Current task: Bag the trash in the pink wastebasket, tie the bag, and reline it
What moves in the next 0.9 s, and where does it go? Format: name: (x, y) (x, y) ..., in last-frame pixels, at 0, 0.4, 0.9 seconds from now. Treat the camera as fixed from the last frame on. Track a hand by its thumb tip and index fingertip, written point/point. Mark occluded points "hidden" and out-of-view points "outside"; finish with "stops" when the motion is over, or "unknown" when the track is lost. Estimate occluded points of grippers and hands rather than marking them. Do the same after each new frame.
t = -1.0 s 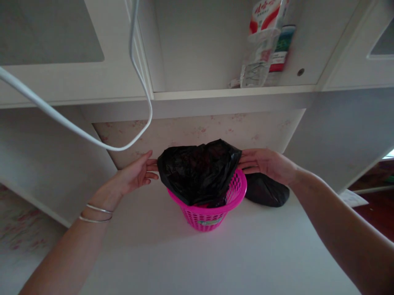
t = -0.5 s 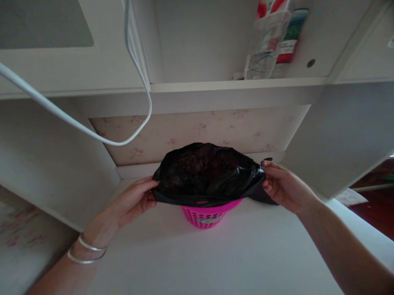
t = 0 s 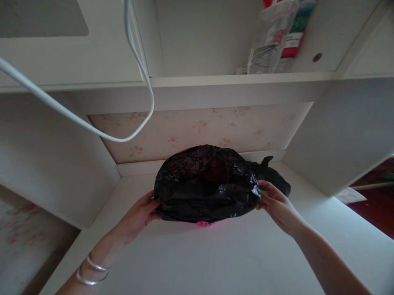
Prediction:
empty black trash bag: (206, 184) (206, 185) (204, 194)
left hand: (169, 202)/(168, 194) (154, 182)/(157, 175) (167, 171)/(169, 171)
right hand: (256, 190)/(255, 185) (256, 172)/(255, 172) (240, 174)/(238, 164)

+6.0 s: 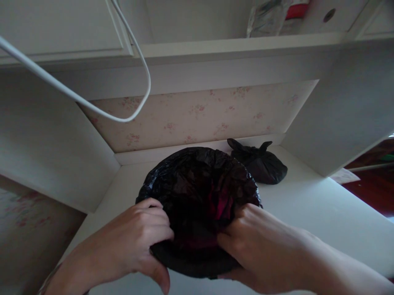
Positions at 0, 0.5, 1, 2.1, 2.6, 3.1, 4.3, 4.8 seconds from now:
empty black trash bag: (198, 209) (202, 212) (203, 199) (204, 205) (201, 201) (204, 210) (209, 207) (205, 206)
pink plastic wastebasket: (200, 220) (203, 220) (203, 211) (204, 214) (202, 213) (204, 215) (209, 214) (206, 212)
left hand: outside/(172, 250) (194, 274)/(169, 249) (205, 270)/(198, 245) (191, 276)/(161, 250) outside/(205, 251) (168, 229)/(165, 225) (204, 269)/(199, 247) (185, 261)/(194, 224)

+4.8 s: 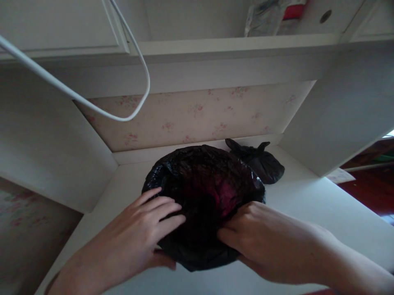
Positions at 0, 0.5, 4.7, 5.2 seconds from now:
empty black trash bag: (203, 205) (199, 208) (208, 212) (205, 217)
pink plastic wastebasket: (204, 211) (201, 214) (208, 216) (199, 223)
left hand: (183, 260)/(192, 223) (179, 243)/(165, 255) (153, 227)/(158, 218) (124, 244)/(120, 230)

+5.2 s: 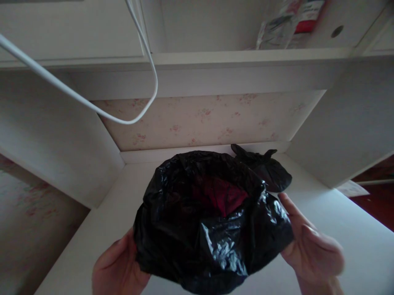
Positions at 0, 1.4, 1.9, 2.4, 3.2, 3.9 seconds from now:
empty black trash bag: (212, 220) (204, 209) (205, 208) (201, 196) (197, 191) (197, 180)
left hand: (132, 240)/(130, 226) (138, 209)/(144, 202) (153, 187)/(153, 178) (159, 174)/(160, 169) (162, 160)/(164, 152) (157, 153)/(158, 147)
right hand: (298, 224)/(280, 196) (278, 187)/(269, 175) (247, 167)/(241, 158) (235, 163)/(231, 146) (226, 150)/(223, 142) (230, 144)/(226, 136)

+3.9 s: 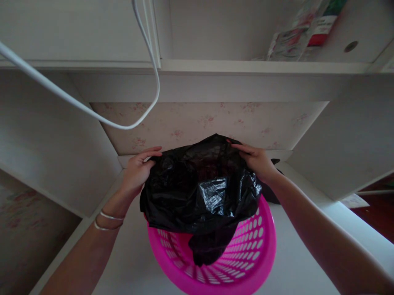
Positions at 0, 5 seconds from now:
empty black trash bag: (201, 192) (124, 234)
pink plastic wastebasket: (212, 242) (205, 227)
filled black trash bag: (271, 190) (255, 151)
left hand: (158, 161)/(160, 155) (158, 241)/(157, 236)
right hand: (236, 153)/(231, 146) (263, 89)/(256, 78)

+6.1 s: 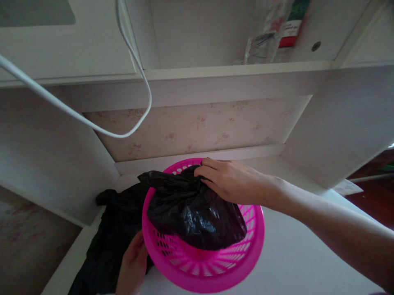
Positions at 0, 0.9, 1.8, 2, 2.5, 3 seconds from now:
filled black trash bag: (197, 211) (203, 226) (201, 220) (199, 213) (202, 219) (201, 208)
left hand: (155, 235)/(154, 229) (200, 214)/(195, 207) (200, 235)/(198, 250) (203, 268)/(198, 289) (204, 220)/(197, 212) (218, 249)/(212, 260)
right hand: (203, 180)/(195, 179) (205, 205)/(204, 206) (204, 170)/(198, 173) (201, 161)/(198, 163) (201, 190)/(193, 190) (196, 151)/(195, 154)

